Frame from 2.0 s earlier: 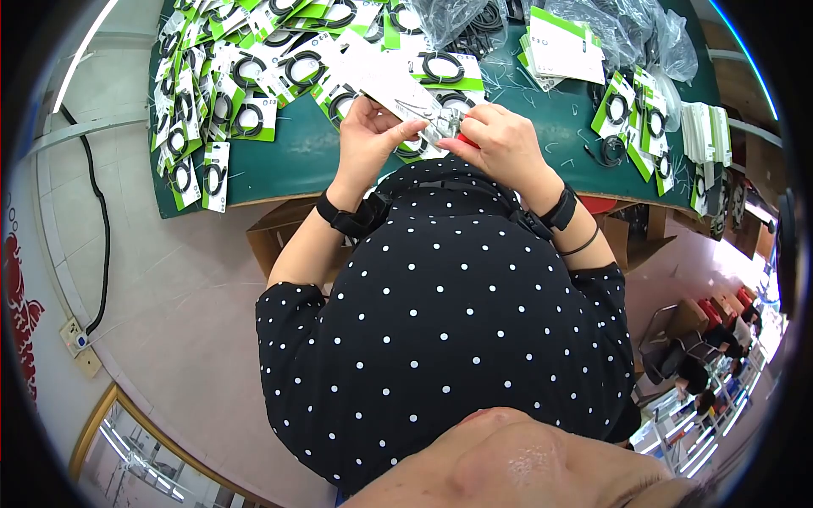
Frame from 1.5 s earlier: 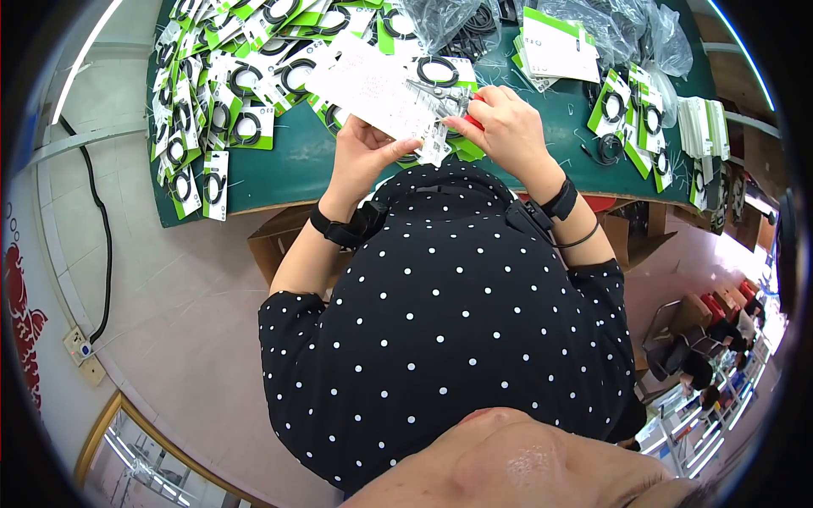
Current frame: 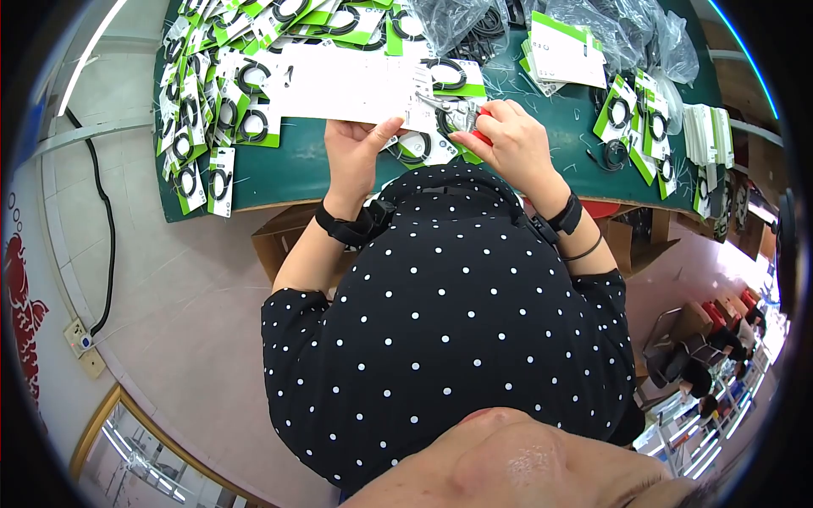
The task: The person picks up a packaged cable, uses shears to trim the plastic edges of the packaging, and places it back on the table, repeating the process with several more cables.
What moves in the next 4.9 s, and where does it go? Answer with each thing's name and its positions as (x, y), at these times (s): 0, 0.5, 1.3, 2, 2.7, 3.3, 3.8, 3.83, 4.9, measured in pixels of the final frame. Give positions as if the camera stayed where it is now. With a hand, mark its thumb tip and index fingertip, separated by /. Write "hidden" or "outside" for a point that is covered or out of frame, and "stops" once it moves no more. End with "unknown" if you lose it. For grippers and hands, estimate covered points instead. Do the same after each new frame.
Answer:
red-handled metal shears: (465, 119) (456, 119) (454, 117) (441, 115) (446, 118) (442, 109) (436, 101) (437, 100) (473, 79)
black cable on green-white card: (346, 85) (349, 104) (366, 112) (247, 267) hidden hidden hidden hidden hidden
black cable on green-white card: hidden hidden hidden hidden (281, 10) (281, 10) (286, 13) (286, 14) (408, 94)
left hand: (396, 118)/(378, 94) (417, 130)/(395, 100) (436, 128)/(422, 110) (250, 260)/(249, 263) (324, 176)/(334, 170) (254, 62)/(228, 59) (293, 37)/(286, 21) (294, 41)/(287, 25) (357, 87)/(357, 78)
right hand: (459, 139)/(489, 133) (449, 137)/(479, 135) (452, 135)/(478, 141) (440, 133)/(461, 141) (446, 134)/(466, 139) (439, 122)/(460, 131) (435, 117)/(455, 125) (436, 117)/(456, 124) (455, 95)/(475, 102)

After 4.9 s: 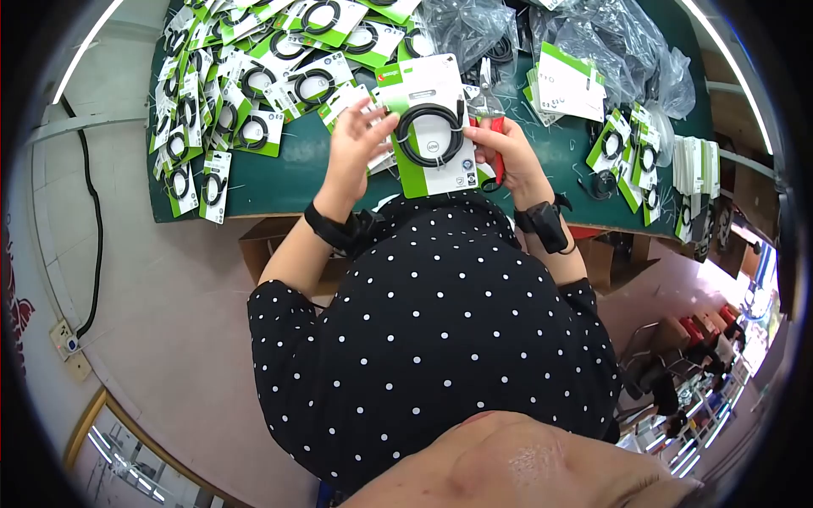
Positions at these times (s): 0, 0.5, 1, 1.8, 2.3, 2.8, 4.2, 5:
red-handled metal shears: (488, 117) (477, 121) (486, 118) (470, 147) (473, 145) (483, 142) (503, 116) (524, 133)
black cable on green-white card: (427, 127) (428, 144) (434, 140) (392, 121) (391, 120) (397, 120) (444, 126) (432, 120)
left hand: (379, 115)/(377, 104) (414, 119)/(417, 108) (427, 153)/(431, 133) (391, 127)/(390, 114) (395, 126)/(391, 115) (398, 125)/(396, 114) (434, 134)/(441, 120) (428, 136)/(427, 112)
right hand: (469, 131)/(486, 139) (451, 140)/(475, 147) (459, 135)/(477, 144) (465, 170)/(495, 166) (466, 170)/(496, 167) (471, 157)/(504, 159) (472, 147)/(473, 130) (498, 146)/(508, 153)

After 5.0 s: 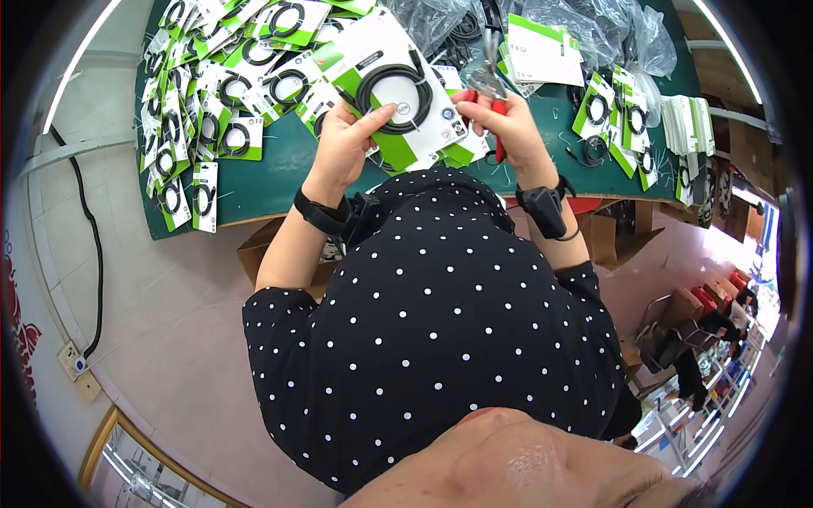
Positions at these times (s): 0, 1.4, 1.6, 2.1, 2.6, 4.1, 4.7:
red-handled metal shears: (489, 91) (477, 87) (476, 87) (475, 89) (459, 88) (434, 117) (427, 112)
black cable on green-white card: (391, 91) (410, 115) (407, 116) (407, 111) (410, 119) (405, 103) (397, 93)
left hand: (389, 108)/(388, 87) (405, 128)/(404, 105) (404, 128)/(401, 105) (395, 114)/(385, 83) (409, 122)/(410, 95) (384, 112)/(389, 91) (380, 107)/(372, 80)
right hand: (463, 109)/(476, 115) (450, 100)/(470, 106) (449, 102)/(475, 110) (452, 104)/(471, 111) (429, 112)/(453, 118) (424, 134)/(458, 127) (419, 130)/(454, 119)

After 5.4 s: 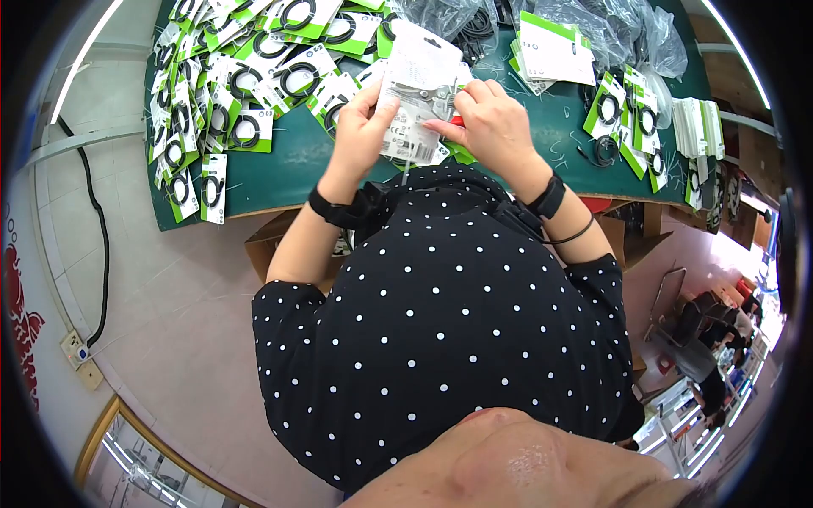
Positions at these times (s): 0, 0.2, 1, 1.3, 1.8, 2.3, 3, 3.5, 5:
red-handled metal shears: (443, 103) (475, 103) (462, 126) (466, 123) (458, 100) (448, 100) (461, 106) (454, 111) (441, 117)
black cable on green-white card: (417, 94) (405, 135) (416, 163) (418, 151) (392, 91) (381, 80) (345, 71) (376, 82) (311, 243)
left hand: (391, 98)/(393, 77) (380, 120)/(393, 108) (394, 140)/(409, 134) (399, 129)/(410, 128) (394, 101)/(393, 90) (421, 114)/(395, 90) (376, 90)/(361, 72) (373, 91)/(376, 74) (261, 186)/(265, 180)
right hand: (435, 124)/(472, 114) (467, 128)/(503, 113) (463, 153)/(489, 128) (467, 151)/(494, 131) (445, 110)/(478, 109) (437, 110)/(468, 108) (448, 122)/(482, 118) (448, 133)/(485, 120) (442, 132)/(466, 134)

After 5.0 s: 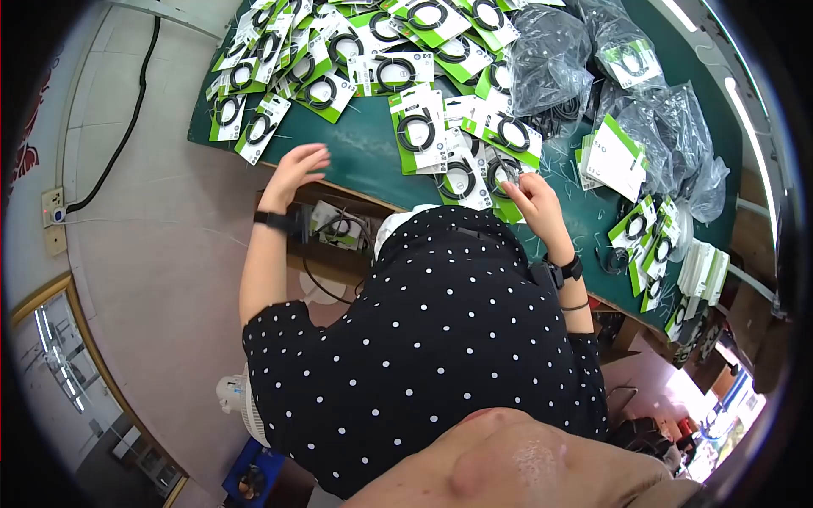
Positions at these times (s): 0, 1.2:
red-handled metal shears: (512, 175) (539, 139)
black cable on green-white card: (393, 72) (452, 97)
left hand: (320, 151)/(324, 147) (440, 106)/(440, 95)
right hand: (507, 188)/(524, 199) (519, 140)/(526, 141)

